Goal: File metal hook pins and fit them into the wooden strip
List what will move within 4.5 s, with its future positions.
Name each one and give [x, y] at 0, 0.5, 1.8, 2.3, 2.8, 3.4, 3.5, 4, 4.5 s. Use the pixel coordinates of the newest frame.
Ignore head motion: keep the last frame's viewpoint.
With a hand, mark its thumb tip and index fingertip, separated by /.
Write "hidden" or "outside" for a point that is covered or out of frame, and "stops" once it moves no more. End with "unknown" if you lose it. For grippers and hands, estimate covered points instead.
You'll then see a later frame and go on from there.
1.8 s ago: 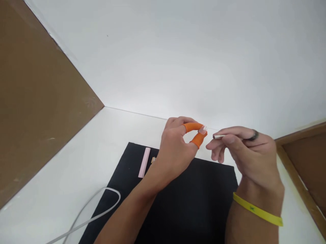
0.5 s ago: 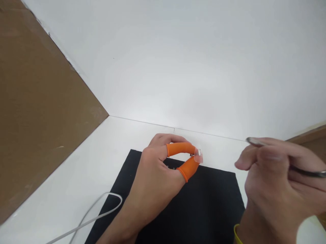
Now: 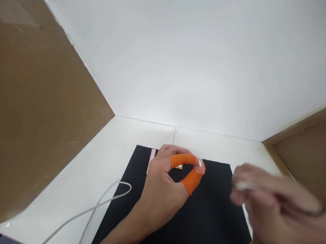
slim flat metal tool: [251, 188] outside hidden hidden hidden hidden outside hidden hidden
metal pin with clear nail tip: [200, 165] outside outside outside outside outside outside outside outside
left hand: [199, 165]/[203, 169] outside outside outside outside outside outside outside outside
right hand: [237, 183]/[236, 179] outside unknown

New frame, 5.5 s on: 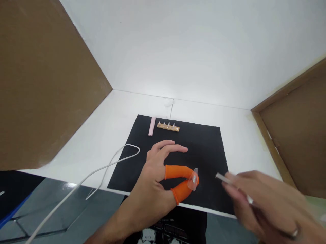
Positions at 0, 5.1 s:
slim flat metal tool: [232, 185] [201, 210]
metal pin with clear nail tip: [193, 180] [197, 174]
left hand: [191, 175]/[194, 182] [195, 172]/[199, 176]
right hand: [235, 181]/[225, 181] [215, 198]/[208, 198]

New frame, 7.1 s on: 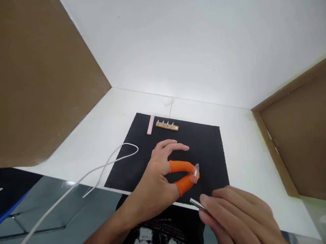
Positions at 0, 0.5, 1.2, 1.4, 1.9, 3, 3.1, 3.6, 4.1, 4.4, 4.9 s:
slim flat metal tool: [201, 207] [209, 200] [220, 195] [226, 181] [235, 173] [211, 182] [229, 167] [221, 168] [198, 174] [200, 149] [198, 149]
metal pin with clear nail tip: [195, 174] [195, 173] [196, 173] [196, 173] [196, 173] [194, 169] [194, 170] [193, 167] [186, 151] [180, 131] [181, 127]
right hand: [213, 194]/[205, 194] [215, 192]/[208, 193] [217, 187]/[212, 187] [220, 184]/[219, 180] [229, 178]/[227, 174] [213, 184]/[208, 185] [224, 170]/[222, 166] [215, 167]/[214, 165] [203, 169]/[199, 168] [201, 152]/[199, 148] [199, 151]/[196, 148]

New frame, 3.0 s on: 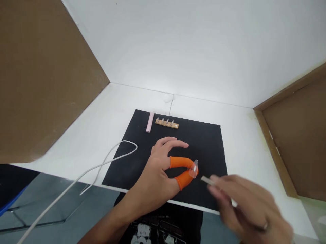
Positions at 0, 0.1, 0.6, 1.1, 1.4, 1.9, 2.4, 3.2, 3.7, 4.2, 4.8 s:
slim flat metal tool: [212, 183] [231, 168] [223, 169] [198, 174] [200, 148] [197, 148] stops
metal pin with clear nail tip: [194, 169] [194, 170] [193, 167] [186, 150] [180, 130] [181, 125] [180, 124] [178, 122] stops
left hand: [192, 168]/[194, 173] [191, 168]/[194, 173] [191, 165]/[192, 170] [183, 148]/[184, 149] [177, 128]/[178, 129] [178, 123]/[178, 126] [178, 122]/[178, 124] [178, 122]/[177, 124] [176, 123]/[177, 125] [174, 125]/[177, 123] [168, 126]/[172, 119]
right hand: [214, 185]/[209, 187] [226, 170]/[224, 166] [216, 168]/[216, 166] [204, 169]/[200, 168] [201, 151]/[199, 147] [198, 149]/[196, 146] stops

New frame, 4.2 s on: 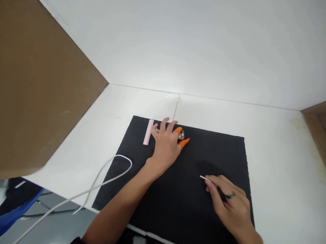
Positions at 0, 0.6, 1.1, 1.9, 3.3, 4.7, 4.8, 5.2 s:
slim flat metal tool: [207, 180] [206, 180] [202, 178] [198, 173] [204, 172] [204, 172] [204, 172] [220, 208]
metal pin with clear nail tip: [176, 134] [176, 134] [176, 134] hidden [164, 173] [169, 176] [169, 176] [178, 192]
left hand: [177, 138]/[182, 136] [171, 139]/[175, 130] [173, 137]/[174, 131] [170, 136]/[172, 138] [164, 174]/[160, 169] [165, 174]/[167, 176] [164, 174]/[167, 176] [179, 191]/[180, 193]
right hand: [209, 182]/[205, 178] [209, 182]/[204, 179] [204, 179]/[199, 176] [200, 176]/[196, 173] [201, 175]/[204, 168] [200, 175]/[203, 168] [200, 175]/[203, 169] [223, 217]/[209, 206]

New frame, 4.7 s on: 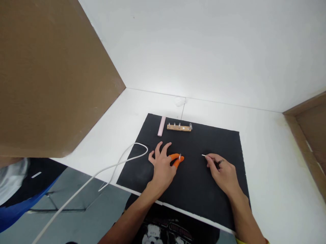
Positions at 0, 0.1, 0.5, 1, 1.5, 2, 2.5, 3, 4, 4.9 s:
slim flat metal tool: [207, 157] [208, 156] [221, 161] [228, 215] [268, 197] outside [210, 217] [227, 176] [214, 207] [234, 201]
metal pin with clear nail tip: [180, 157] [180, 157] [190, 162] [215, 185] [215, 192] [202, 190] [198, 186] [191, 181] [194, 183] [196, 185]
left hand: [176, 157]/[178, 158] [176, 157]/[178, 159] [190, 163]/[191, 163] [220, 186]/[217, 188] [219, 195]/[217, 198] [205, 193]/[204, 194] [202, 192]/[199, 192] [194, 183]/[192, 186] [198, 185]/[195, 188] [201, 191]/[196, 190]
right hand: [204, 159]/[206, 155] [204, 159]/[206, 155] [223, 164]/[214, 162] [238, 211]/[230, 211] [238, 223]/[240, 211] [233, 237]/[222, 231] [219, 205]/[212, 207] [221, 185]/[216, 185] [223, 211]/[215, 211] unknown

